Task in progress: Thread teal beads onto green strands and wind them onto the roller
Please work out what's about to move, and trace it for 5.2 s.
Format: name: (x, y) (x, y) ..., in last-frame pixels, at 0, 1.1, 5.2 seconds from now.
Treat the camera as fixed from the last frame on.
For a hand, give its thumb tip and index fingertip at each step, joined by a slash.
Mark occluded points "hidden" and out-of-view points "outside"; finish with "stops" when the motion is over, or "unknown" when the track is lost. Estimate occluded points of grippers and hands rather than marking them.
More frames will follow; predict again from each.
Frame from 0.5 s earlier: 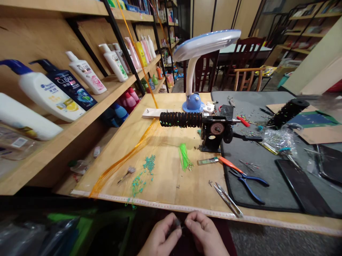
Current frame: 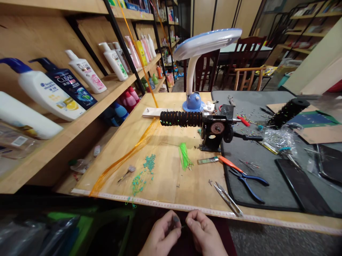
grey-handled needle tool: (176, 221) (161, 199) (175, 164)
thin green strand: (183, 226) hidden (184, 207)
left hand: (183, 227)/(178, 231) (170, 199)/(170, 203) (183, 203)/(182, 203)
right hand: (189, 216)/(190, 224) (184, 229)/(189, 235) unknown

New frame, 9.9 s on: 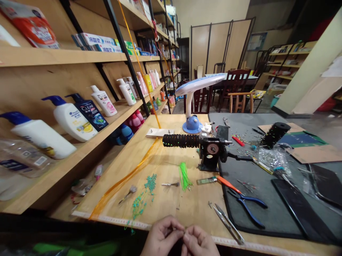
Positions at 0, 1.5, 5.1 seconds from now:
grey-handled needle tool: (174, 185) (174, 185) (172, 206)
thin green strand: (184, 231) (181, 223) hidden
left hand: (183, 229)/(182, 232) (175, 212)/(183, 214) (177, 210)/(175, 217)
right hand: (184, 232)/(184, 240) (182, 220)/(185, 227) (202, 228)/(199, 239)

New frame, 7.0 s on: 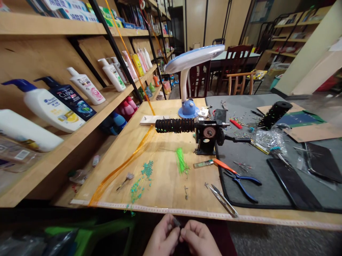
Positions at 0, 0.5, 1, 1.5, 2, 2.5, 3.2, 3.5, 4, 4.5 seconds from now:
left hand: (183, 224)/(178, 230) (182, 224)/(178, 230) (182, 225)/(177, 231) (183, 229)/(177, 234) (184, 228)/(179, 234) (184, 230)/(180, 234) (181, 220)/(180, 219) (182, 223)/(180, 221) (182, 224)/(181, 229) (181, 226)/(180, 232)
right hand: (179, 228)/(184, 239) (179, 226)/(185, 238) (178, 227)/(184, 240) (179, 225)/(185, 235) (186, 219)/(189, 227) (191, 215)/(191, 222) (189, 220)/(190, 225) (188, 220)/(189, 226) (187, 223)/(189, 229) (188, 223)/(189, 230)

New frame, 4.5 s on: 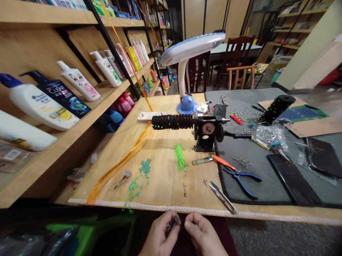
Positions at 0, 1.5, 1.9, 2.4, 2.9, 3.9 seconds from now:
left hand: (179, 224)/(179, 229) (180, 218)/(174, 228) (182, 222)/(175, 230) (181, 223)/(174, 228) (183, 224)/(174, 229) (183, 231)/(175, 232)
right hand: (186, 221)/(188, 227) (183, 228)/(190, 235) (180, 228)/(187, 235) (178, 229)/(186, 234) (177, 233)/(186, 237) (175, 239)/(185, 240)

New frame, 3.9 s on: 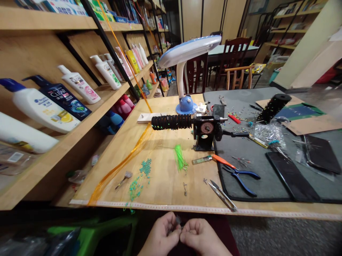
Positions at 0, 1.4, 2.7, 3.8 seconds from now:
grey-handled needle tool: (177, 220) (178, 225) (170, 221) (158, 190)
left hand: (184, 229)/(176, 231) (186, 235)/(177, 235) (182, 223)/(182, 229) (166, 191)/(169, 194)
right hand: (176, 238)/(186, 239) (183, 225)/(188, 229) (181, 225)/(186, 229) (190, 220)/(195, 227)

